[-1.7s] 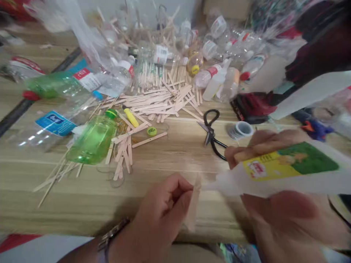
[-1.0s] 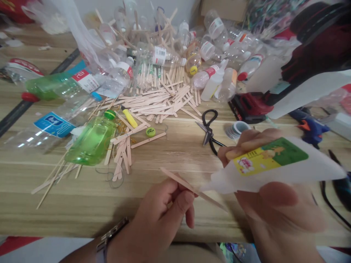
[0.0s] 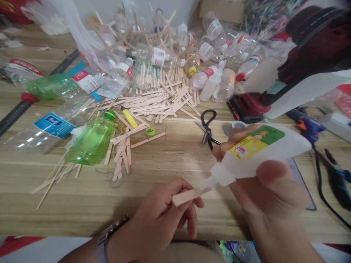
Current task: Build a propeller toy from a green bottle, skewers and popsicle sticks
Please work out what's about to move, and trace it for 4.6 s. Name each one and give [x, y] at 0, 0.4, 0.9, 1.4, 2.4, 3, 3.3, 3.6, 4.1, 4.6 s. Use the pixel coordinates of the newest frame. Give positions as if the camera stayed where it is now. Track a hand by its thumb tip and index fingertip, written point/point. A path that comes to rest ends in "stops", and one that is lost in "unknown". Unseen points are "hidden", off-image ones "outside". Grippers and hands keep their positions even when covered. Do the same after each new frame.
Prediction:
small white glue bottle with yellow-green label: [258, 153] [253, 151] [248, 153] [257, 155] [247, 149] [236, 143] [202, 136] [189, 117] stops
skewer with a popsicle stick blade: [192, 195] [195, 195] [195, 197] [191, 193] [196, 194] [191, 203] [173, 215] [164, 218] [154, 210] [157, 215]
left hand: [197, 190]/[201, 211] [196, 190]/[203, 215] [197, 191]/[203, 217] [195, 189]/[195, 207] [191, 187]/[188, 199] [186, 198]/[186, 207] [166, 211]/[172, 220] [157, 218]/[166, 222] [149, 208]/[157, 217] [149, 209]/[156, 220]
right hand: [262, 163]/[247, 132] [264, 165]/[247, 134] [259, 162]/[241, 130] [259, 169]/[242, 137] [261, 156]/[237, 130] [242, 131]/[216, 130] [197, 144]/[202, 107] [182, 126]/[182, 106] [196, 119]/[199, 104] [155, 136]/[156, 141]

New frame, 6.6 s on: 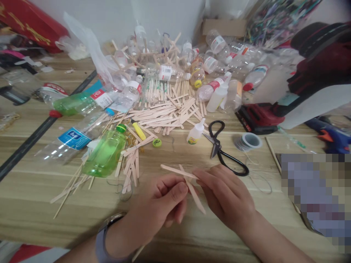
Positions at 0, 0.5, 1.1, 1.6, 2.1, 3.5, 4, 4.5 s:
skewer with a popsicle stick blade: [191, 187] [190, 192] [188, 196] [188, 199] [192, 197] [188, 198] [186, 180] hidden
wooden popsicle stick: [183, 173] [183, 174] [183, 177] [182, 176] [185, 174] [184, 178] [172, 156] [164, 142]
left hand: [190, 180]/[192, 204] [189, 181]/[180, 207] [189, 185]/[181, 208] [190, 185]/[183, 210] [186, 192]/[180, 212] [180, 188]/[180, 205] unknown
right hand: [203, 179]/[190, 175] [202, 187]/[189, 176] [201, 191]/[190, 180] [200, 195]/[189, 184] [203, 195]/[190, 186] [196, 197]/[187, 184] [191, 182]/[195, 195] [183, 188]/[185, 202]

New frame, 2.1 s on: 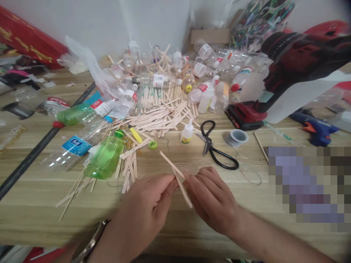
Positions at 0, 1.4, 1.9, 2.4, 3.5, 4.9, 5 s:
skewer with a popsicle stick blade: [182, 188] [178, 189] [179, 176] hidden [165, 181] stops
wooden popsicle stick: [175, 169] [175, 172] [165, 154] [159, 143] [173, 162] [181, 169] [178, 167]
right hand: [192, 185]/[180, 178] [185, 187]/[177, 177] [183, 177]/[188, 188] [179, 184]/[181, 197] [174, 188]/[176, 191] [169, 187]/[164, 181] [169, 189]/[163, 180]

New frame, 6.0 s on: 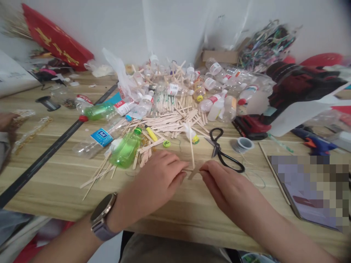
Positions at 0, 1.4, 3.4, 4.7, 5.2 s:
small white glue bottle with yellow-green label: [191, 134] [218, 107] [216, 114] stops
skewer with a popsicle stick blade: [193, 172] [187, 153] [197, 155] [188, 158] [192, 162]
wooden popsicle stick: [192, 152] [172, 166] [194, 168] [189, 150] [196, 159]
left hand: [184, 172]/[189, 168] [173, 150]/[167, 167] [190, 154]/[186, 168] [185, 152]/[186, 142] [188, 158]/[198, 150]
right hand: [205, 171]/[203, 178] [213, 118]/[215, 115] unknown

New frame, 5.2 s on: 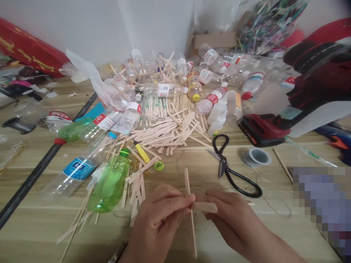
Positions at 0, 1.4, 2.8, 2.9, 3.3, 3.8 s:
skewer with a popsicle stick blade: [193, 212] [187, 216] [203, 230] [203, 230] [195, 212] [194, 215]
wooden popsicle stick: [199, 206] [187, 203] [209, 220] [210, 219] [198, 201] [195, 204]
left hand: [187, 206]/[200, 198] [186, 209]/[193, 214] [205, 224]/[220, 227] [203, 223]/[217, 223] [189, 208]/[196, 204] [190, 211]/[198, 220]
right hand: [204, 204]/[191, 208] [210, 216]/[193, 208] [197, 226]/[205, 244] [199, 224]/[207, 246] [208, 210]/[198, 212] [211, 216]/[202, 220]

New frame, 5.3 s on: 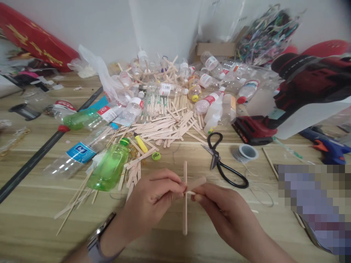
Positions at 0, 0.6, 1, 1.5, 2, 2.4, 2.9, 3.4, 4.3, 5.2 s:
skewer with a popsicle stick blade: [185, 197] [190, 206] [190, 204] [196, 203] [194, 200] [186, 187] [182, 190] [181, 193] [182, 193] [182, 191]
wooden popsicle stick: [190, 187] [191, 194] [191, 192] [191, 192] [190, 188] [184, 180] [182, 180] [181, 183] [183, 182] [183, 180]
left hand: [180, 191]/[187, 198] [187, 197]/[191, 197] [188, 198]/[191, 196] [193, 196]/[194, 196] [189, 192]/[190, 191] [177, 178]/[173, 175] [180, 187]/[183, 189] [180, 189]/[181, 197] [181, 187]/[182, 200] [178, 184]/[182, 196]
right hand: [195, 193]/[191, 205] [198, 197]/[190, 208] [197, 193]/[189, 203] [198, 218]/[191, 194] [199, 200]/[190, 184] [204, 188]/[192, 185] [204, 189]/[194, 189] [208, 192]/[195, 194] [205, 193]/[195, 198] [204, 191]/[195, 196]

